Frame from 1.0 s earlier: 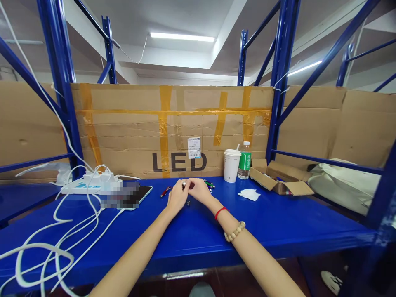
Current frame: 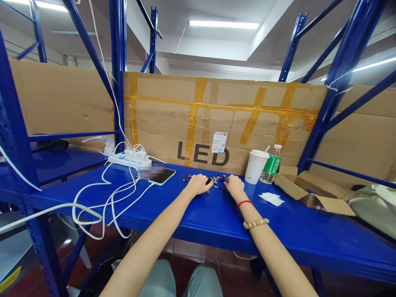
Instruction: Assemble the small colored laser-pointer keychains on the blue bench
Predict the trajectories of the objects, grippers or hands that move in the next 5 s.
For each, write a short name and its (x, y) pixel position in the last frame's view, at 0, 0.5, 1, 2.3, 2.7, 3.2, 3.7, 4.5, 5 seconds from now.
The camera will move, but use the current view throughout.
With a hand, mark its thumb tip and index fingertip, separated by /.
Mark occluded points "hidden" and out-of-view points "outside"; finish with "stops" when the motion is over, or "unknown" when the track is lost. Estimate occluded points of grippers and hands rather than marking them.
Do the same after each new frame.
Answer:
left hand: (212, 181)/(206, 186) (211, 181)/(205, 186) (212, 180)/(206, 185) (213, 180)/(209, 180) (212, 181)/(209, 180) (208, 177)/(205, 177) stops
right hand: (226, 183)/(226, 182) (220, 188)/(220, 184) (212, 187)/(212, 185) (211, 186)/(212, 186) (213, 177)/(214, 182) (214, 181)/(212, 178) (212, 179)/(211, 177) stops

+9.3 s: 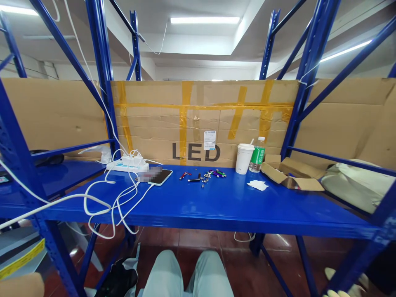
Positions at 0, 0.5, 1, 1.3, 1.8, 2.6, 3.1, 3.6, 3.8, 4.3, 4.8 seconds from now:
black laser-pointer barrel: (194, 181) (194, 181) (194, 181) (197, 178) (198, 180) (197, 173) stops

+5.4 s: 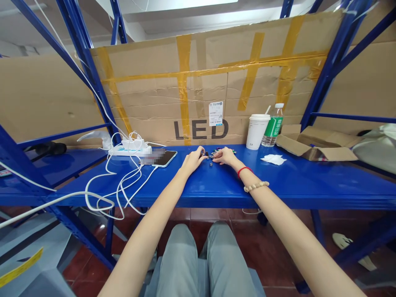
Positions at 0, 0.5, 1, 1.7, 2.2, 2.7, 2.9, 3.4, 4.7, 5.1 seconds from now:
right hand: (213, 161)/(212, 158) (210, 161)/(212, 160) (209, 158)/(212, 157) (208, 158)/(211, 159) (209, 156)/(210, 156) (206, 150)/(204, 150) stops

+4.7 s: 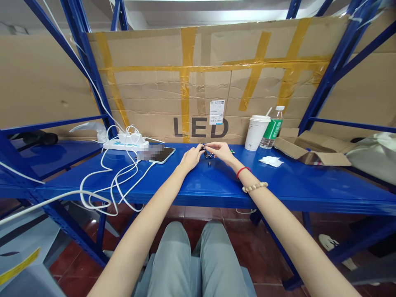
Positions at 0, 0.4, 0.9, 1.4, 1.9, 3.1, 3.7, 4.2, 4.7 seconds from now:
right hand: (206, 148)/(204, 146) (206, 148)/(204, 146) (207, 149)/(206, 147) (208, 153)/(209, 152) (207, 153)/(210, 156) (205, 148)/(206, 157) (206, 148)/(205, 149) stops

